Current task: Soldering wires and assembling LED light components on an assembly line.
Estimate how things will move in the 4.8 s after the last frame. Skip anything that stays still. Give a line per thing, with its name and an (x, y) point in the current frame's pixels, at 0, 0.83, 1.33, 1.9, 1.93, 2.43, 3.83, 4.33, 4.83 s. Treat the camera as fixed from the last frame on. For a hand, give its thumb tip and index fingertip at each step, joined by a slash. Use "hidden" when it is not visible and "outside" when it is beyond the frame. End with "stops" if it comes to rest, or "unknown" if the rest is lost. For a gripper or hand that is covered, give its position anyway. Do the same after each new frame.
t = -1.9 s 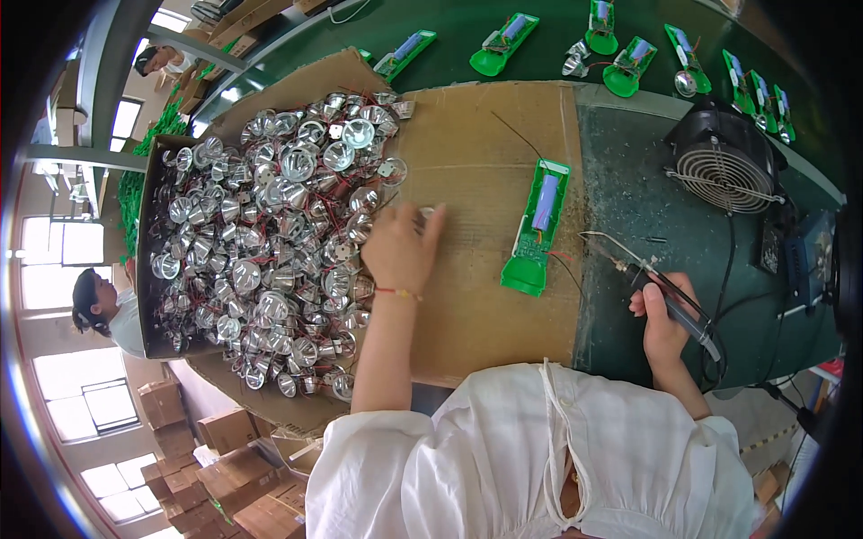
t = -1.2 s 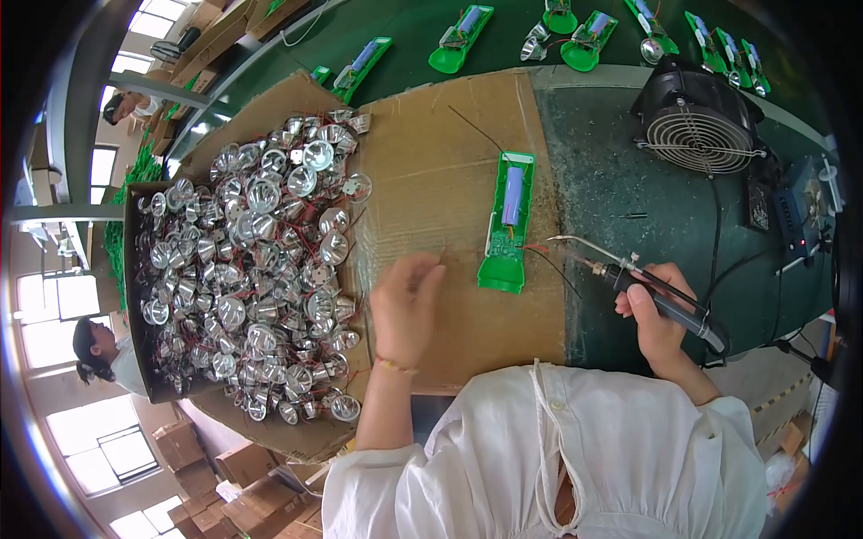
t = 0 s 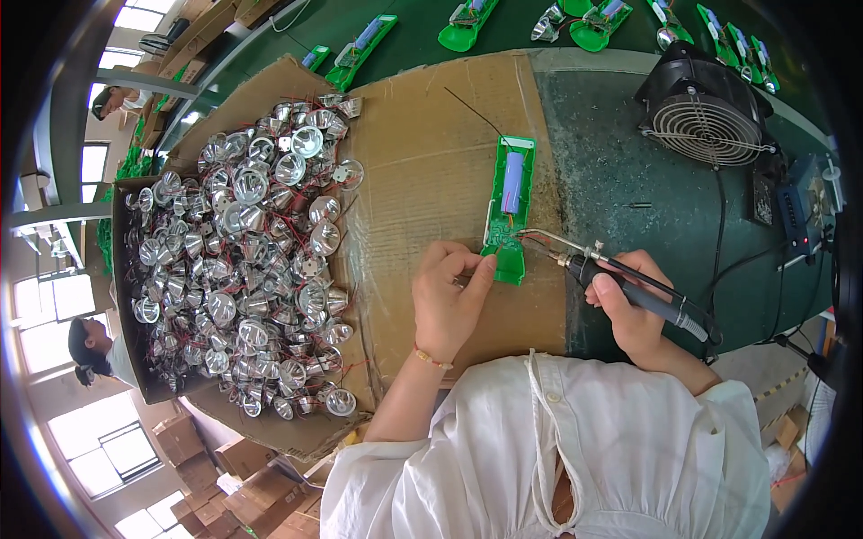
soldering iron with solder feeder: (624, 286) (622, 282) (656, 264) (660, 256) (660, 257) (655, 242) (637, 275) (627, 269) (622, 267)
green lamp housing with battery: (508, 209) (508, 209) (517, 210) outside stops
green lamp housing with battery: (467, 23) (467, 23) (467, 23) (467, 23) (467, 23) (508, 159) (509, 189) stops
silver LED reflector with wires: (460, 279) (462, 267) (510, 301) (548, 7) stops
silver LED reflector with wires: hidden hidden hidden hidden hidden hidden (465, 263) (466, 252) (469, 246)
left hand: (489, 258)/(481, 261) (487, 246)/(481, 255) (475, 257)/(473, 260) (472, 10)/(456, 11) (464, 16)/(448, 19) (475, 222)/(470, 224) (475, 231)/(472, 225) (500, 235)/(494, 234) (501, 237)/(496, 236)
right hand: (599, 276)/(604, 267) (596, 271)/(600, 264) (640, 249)/(642, 243) (641, 238)/(641, 236) (641, 239)/(641, 237) (644, 229)/(641, 226) (611, 265)/(616, 258) (596, 257)/(604, 252) (590, 252)/(598, 248)

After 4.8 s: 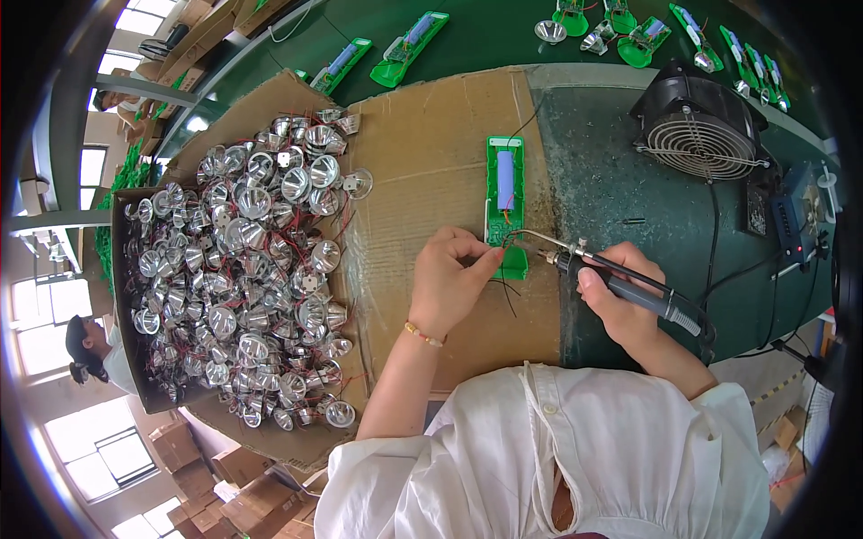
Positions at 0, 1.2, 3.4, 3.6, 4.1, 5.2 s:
soldering iron with solder feeder: (615, 282) (637, 286) (651, 262) (648, 257) (638, 292) (611, 294)
green lamp housing with battery: (409, 49) (409, 49) (463, 123) (493, 217) stops
silver LED reflector with wires: (465, 261) (470, 274) (538, 49) stops
left hand: (497, 253)/(491, 251) (493, 279)/(495, 265) (469, 156)/(444, 121) (422, 201)/(380, 179) (333, 180)/(341, 179) (481, 256)/(476, 262)
right hand: (583, 268)/(591, 264) (610, 273)/(614, 265) (628, 243)/(629, 241) (631, 241)/(629, 240) (616, 275)/(619, 270) (579, 281)/(588, 274)

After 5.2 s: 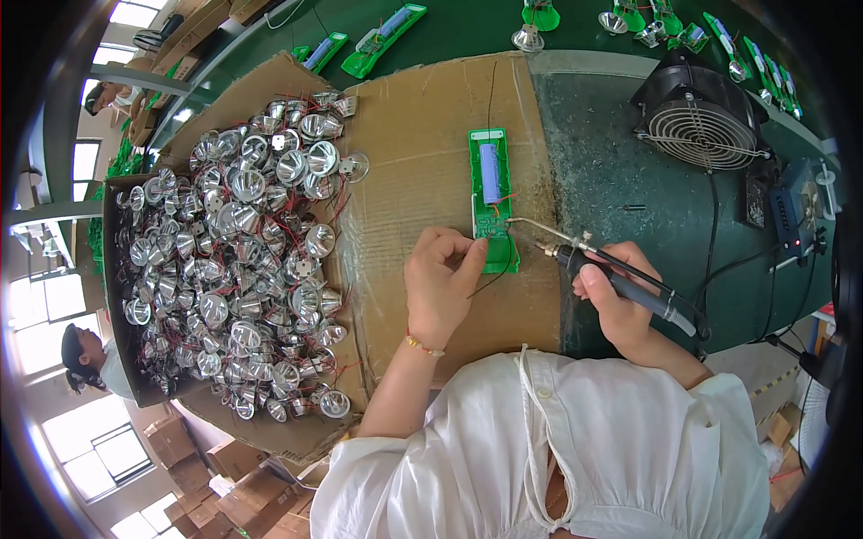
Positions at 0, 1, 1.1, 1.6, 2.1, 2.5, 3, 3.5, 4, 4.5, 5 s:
soldering iron with solder feeder: (614, 280) (608, 273) (610, 271) (610, 266) (640, 266) (635, 259) (643, 247) (647, 250) (646, 254) (647, 266) (638, 274)
green lamp housing with battery: (492, 199) (492, 199) (492, 199) (492, 199) (495, 194) outside stops
green lamp housing with battery: (383, 39) (383, 39) (383, 39) (383, 39) (383, 39) (383, 39) (457, 116) (494, 212) stops
silver LED reflector with wires: hidden (481, 292) (482, 290) (479, 288) (491, 282) (505, 38) stops
left hand: (480, 241)/(474, 246) (475, 244)/(467, 250) (477, 240)/(468, 248) (482, 244)/(473, 248) (471, 246)/(464, 253) (451, 34)/(438, 29) (468, 168)/(437, 121) (321, 192)/(321, 169) (329, 182)/(323, 162) (346, 151)/(339, 147) (304, 186)/(303, 171)
right hand: (581, 266)/(590, 260) (575, 263)/(583, 258) (574, 259)/(581, 255) (576, 254)/(583, 250) (615, 249)/(618, 243) (611, 242)/(616, 238) (622, 232)/(623, 227) (621, 232)/(623, 227) (618, 238)/(621, 231) (617, 247)/(621, 243) (609, 256)/(614, 251)

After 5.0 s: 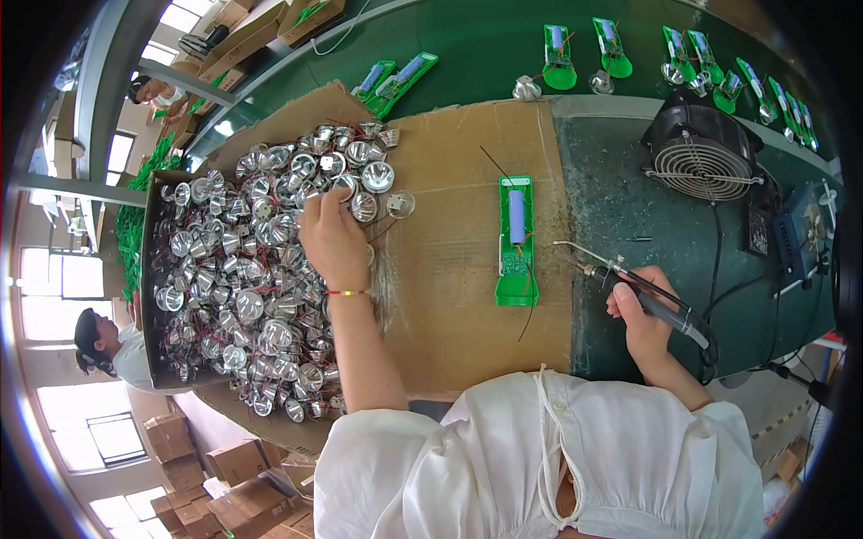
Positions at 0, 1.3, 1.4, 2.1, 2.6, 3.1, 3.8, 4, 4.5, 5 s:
soldering iron with solder feeder: (643, 298) (617, 311) (616, 311) (623, 306) (637, 310) (628, 313) (634, 308) (635, 308) (658, 276) (654, 279)
green lamp housing with battery: (515, 240) (515, 240) (515, 240) (515, 240) (515, 240) (515, 240) (515, 240) (515, 240) (531, 177) (534, 57)
silver LED reflector with wires: hidden (468, 327) (478, 329) (499, 321) (490, 321) (495, 322) (499, 328) (498, 328) (510, 258) (514, 89)
left hand: (348, 203)/(349, 189) (464, 284)/(463, 285) (484, 285)/(480, 286) (503, 274)/(494, 281) (454, 278)/(456, 271) (499, 287)/(492, 281) (503, 280)/(496, 280) (501, 279)/(494, 281) (506, 208)/(497, 214) (470, 75)/(455, 83)
right hand: (617, 281)/(622, 278) (591, 311)/(600, 298) (588, 309)/(596, 296) (595, 296)/(601, 289) (609, 299)/(614, 290) (601, 305)/(608, 294) (606, 298)/(611, 289) (609, 294)/(613, 286) (638, 264)/(641, 258) (633, 264)/(636, 260)

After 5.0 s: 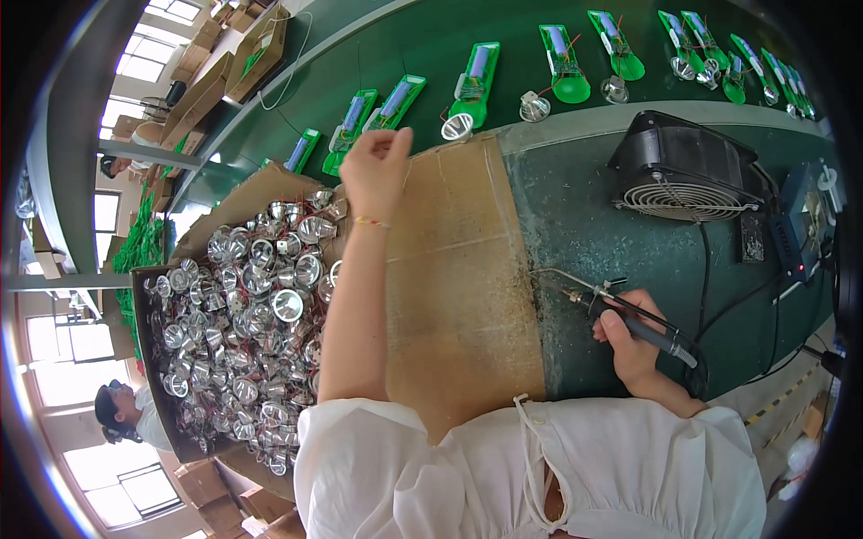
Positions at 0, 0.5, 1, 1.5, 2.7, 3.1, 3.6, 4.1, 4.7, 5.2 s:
soldering iron with solder feeder: (630, 322) (628, 323) (637, 333) (603, 375) (615, 365) (616, 357) (622, 337) (630, 331) (632, 335) (622, 347)
green lamp housing with battery: (473, 85) (485, 83) (457, 285) (470, 310) (470, 310) (465, 317) (481, 114) (502, 98) stops
green lamp housing with battery: (394, 108) (394, 108) (394, 108) (394, 108) (394, 108) (394, 108) (394, 108) (432, 196) (454, 353) (454, 353)
silver LED reflector with wires: (457, 128) (476, 133) (474, 383) hidden (454, 387) (458, 407) (465, 187) (476, 153) stops
silver LED reflector with wires: hidden hidden hidden hidden hidden hidden hidden hidden (410, 276) (445, 303)
left hand: (405, 125)/(393, 134) (445, 137)/(442, 145) (450, 371)/(451, 370) (476, 362)/(470, 362) (479, 360)/(472, 362) (447, 360)/(450, 359) (445, 124)/(438, 134) (446, 244)/(438, 260) (405, 293)/(390, 285) (432, 293)/(415, 311)
right hand: (605, 310)/(610, 302) (603, 311)/(607, 306) (608, 322)/(613, 311) (564, 373)/(573, 358) (582, 358)/(590, 344) (590, 350)/(598, 337) (597, 328)/(604, 320) (601, 319)/(607, 309) (610, 324)/(615, 313) (594, 337)/(600, 324)

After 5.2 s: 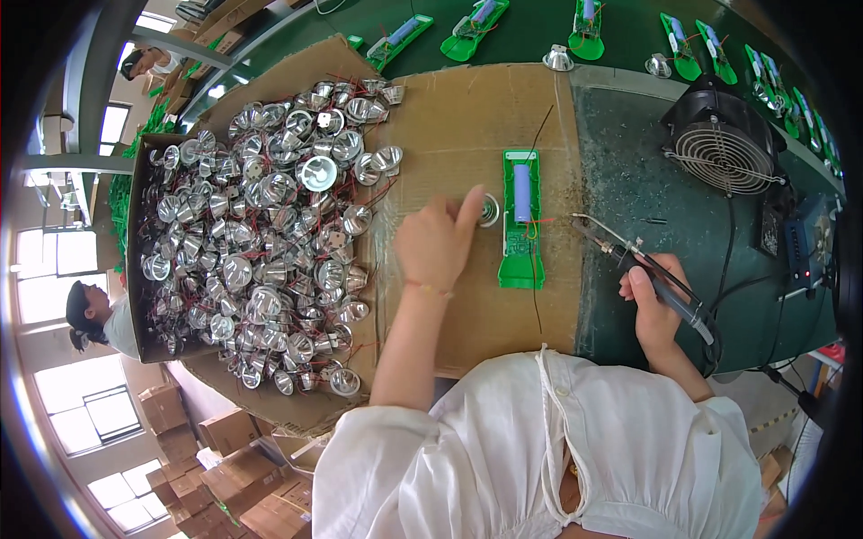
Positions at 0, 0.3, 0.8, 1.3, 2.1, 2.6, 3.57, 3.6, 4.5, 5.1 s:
soldering iron with solder feeder: (658, 284) (664, 291) (667, 303) (635, 323) (639, 316) (628, 311) (666, 282) (664, 282) (664, 294) (660, 296)
green lamp housing with battery: (520, 218) (520, 218) (520, 218) (520, 218) (520, 218) (520, 218) (533, 175) (537, 154) (576, 50) (576, 50)
silver LED reflector with wires: (485, 210) (459, 246) hidden hidden hidden hidden (506, 275) (507, 252) (560, 93) (560, 93)
left hand: (476, 195)/(450, 215) (467, 251)/(463, 230) (462, 253)/(457, 246) (513, 288)/(506, 291) (512, 282)/(505, 289) (511, 277)/(504, 286) (505, 223)/(494, 233) (506, 201)/(494, 212) outside outside
right hand: (634, 267)/(638, 258) (643, 275)/(646, 267) (646, 287)/(651, 277) (605, 314)/(615, 300) (610, 308)/(616, 296) (599, 300)/(605, 293) (646, 265)/(649, 262) (645, 264)/(648, 261) (631, 280)/(644, 274) (627, 279)/(642, 276)

